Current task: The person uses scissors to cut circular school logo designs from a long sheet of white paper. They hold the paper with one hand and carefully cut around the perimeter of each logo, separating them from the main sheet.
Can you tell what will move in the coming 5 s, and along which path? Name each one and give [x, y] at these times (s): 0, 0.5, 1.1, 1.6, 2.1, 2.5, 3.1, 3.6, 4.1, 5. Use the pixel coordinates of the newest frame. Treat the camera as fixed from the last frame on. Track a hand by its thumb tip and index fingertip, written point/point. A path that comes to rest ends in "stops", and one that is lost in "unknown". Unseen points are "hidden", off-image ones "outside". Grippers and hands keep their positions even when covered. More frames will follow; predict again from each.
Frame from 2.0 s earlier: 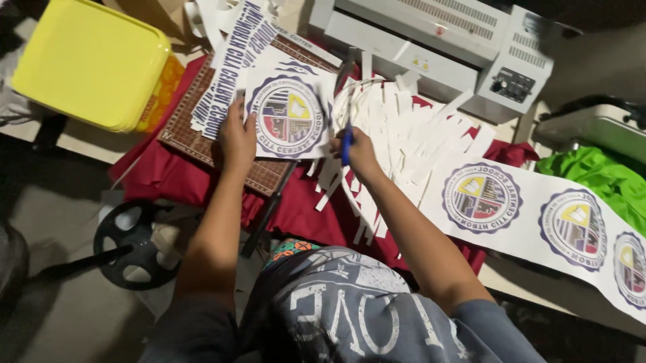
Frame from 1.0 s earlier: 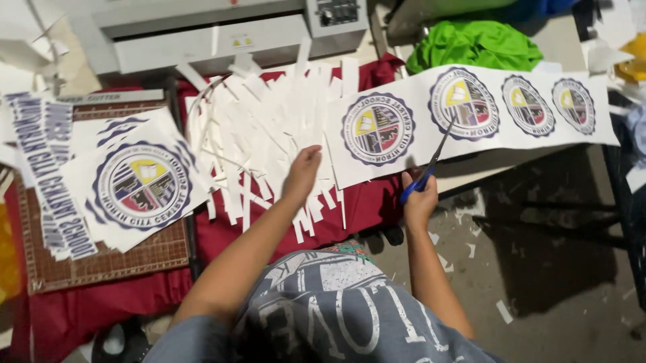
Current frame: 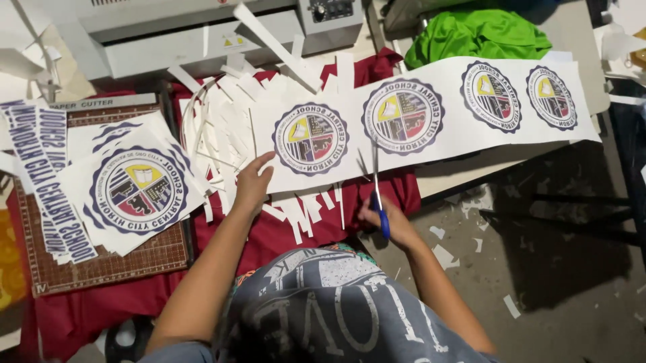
blue-handled scissors: [378, 197] [372, 223] [363, 212] [358, 195] [356, 185] [355, 178] [348, 163] [347, 155] [360, 129] [365, 118]
long white paper sheet with logos: [424, 119] [412, 122] [411, 126] [408, 126] [404, 130] [400, 129] [396, 127] [415, 124] [433, 123] [433, 123]
square paper logo cutout: hidden hidden hidden hidden hidden hidden hidden [295, 146] [280, 165] [296, 116]
left hand: [272, 168]/[274, 154] [263, 173]/[264, 154] [262, 174]/[264, 155] [260, 176]/[264, 160] [260, 179]/[264, 164] [259, 181]/[261, 165] [256, 181]/[259, 166] [257, 182]/[261, 166] [236, 181]/[246, 171] [263, 185]/[284, 174]
right hand: [367, 213]/[367, 207] [379, 241]/[368, 246] [362, 224]/[363, 240] [358, 204]/[354, 218] [356, 191]/[350, 204] [356, 181]/[349, 199] [347, 163]/[336, 179] [344, 154]/[336, 168] [345, 145]/[346, 146] [338, 136]/[344, 136]

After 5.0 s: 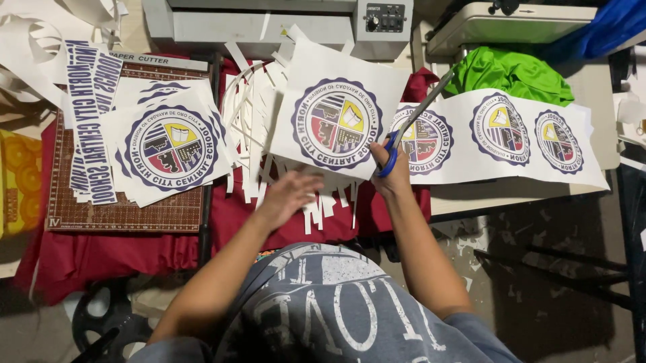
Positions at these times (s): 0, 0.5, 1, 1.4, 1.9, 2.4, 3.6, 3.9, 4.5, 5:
blue-handled scissors: [400, 133] [393, 140] [353, 186] [340, 195] [338, 193] [345, 183] [356, 178] [358, 174] [355, 178] [374, 165]
square paper logo cutout: [335, 119] [328, 127] [276, 102] [276, 101] [274, 102] [295, 114] [312, 136] [313, 140] [307, 144] [305, 135]
left hand: [291, 176]/[310, 171] [317, 159]/[320, 155] [286, 145]/[293, 148] [284, 146]/[288, 143] [286, 147]/[292, 143] [296, 157]/[302, 156] [306, 177]/[309, 186] [305, 183]/[306, 190] [295, 182]/[298, 178] [269, 146]/[272, 145]
right hand: [371, 145]/[376, 146] [363, 156]/[371, 156] [347, 203]/[342, 200] [345, 216]/[332, 213] [331, 209]/[333, 215] [337, 199]/[335, 209] [348, 182]/[339, 192] [354, 174]/[336, 181] [347, 176]/[339, 188] [351, 173]/[349, 173]

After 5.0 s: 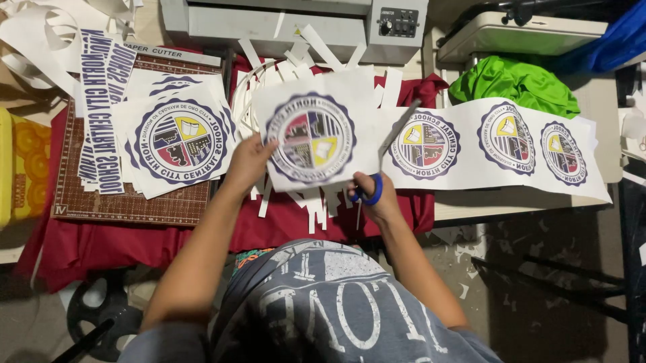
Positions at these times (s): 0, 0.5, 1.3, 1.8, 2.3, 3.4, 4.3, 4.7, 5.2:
blue-handled scissors: [380, 167] [349, 201] [349, 194] [355, 184] [363, 186] [370, 176] [406, 151] [385, 160] [351, 202]
square paper logo cutout: [313, 134] [276, 92] [300, 104] [310, 121] [315, 136] [319, 155] [328, 137] [305, 124] [286, 112]
left hand: [276, 143]/[279, 142] [237, 100]/[240, 105] [260, 108]/[249, 129] [271, 123]/[274, 127] [277, 132]/[282, 130] [285, 146]/[292, 143] [268, 133]/[276, 131] [277, 134]/[280, 139] [254, 121]/[256, 127]
right hand: [356, 174]/[354, 174] [349, 226]/[340, 215] [341, 208]/[343, 216] [351, 200]/[344, 207] [346, 195]/[345, 201] [354, 183]/[347, 177] [378, 157]/[378, 153] [362, 173]/[363, 171] [357, 224]/[340, 216]

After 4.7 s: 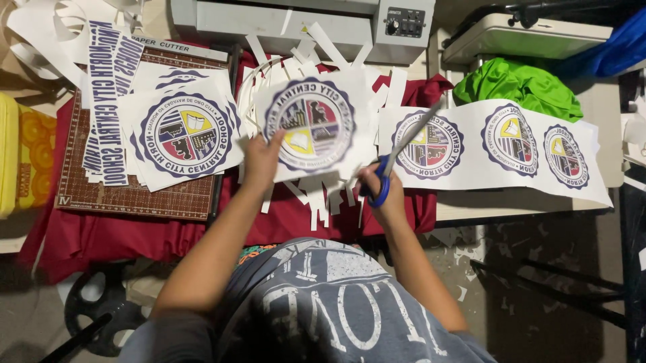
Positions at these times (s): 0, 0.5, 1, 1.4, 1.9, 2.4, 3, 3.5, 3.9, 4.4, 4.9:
blue-handled scissors: [390, 161] [355, 202] [355, 196] [354, 193] [353, 195] [357, 190] [358, 189] [359, 188] [362, 191] [369, 190] [369, 191]
square paper logo cutout: [310, 123] [292, 111] [296, 112] [299, 111] [299, 115] [311, 127] [312, 129] [316, 131] [313, 133] [317, 138] [318, 139]
left hand: [282, 132]/[285, 137] [259, 119]/[261, 124] [265, 122]/[265, 131] [266, 122]/[268, 133] [268, 123]/[271, 126] [280, 132]/[283, 133] [281, 134]/[284, 134] [287, 138]/[291, 139] stops
right hand: [366, 173]/[366, 171] [361, 224]/[343, 216] [360, 217]/[342, 212] [358, 212]/[345, 215] [354, 212]/[346, 218] [361, 206]/[347, 210] [361, 206]/[347, 211] [360, 200]/[346, 209] [362, 208]/[351, 210] [369, 208]/[354, 205] [358, 203]/[356, 210]

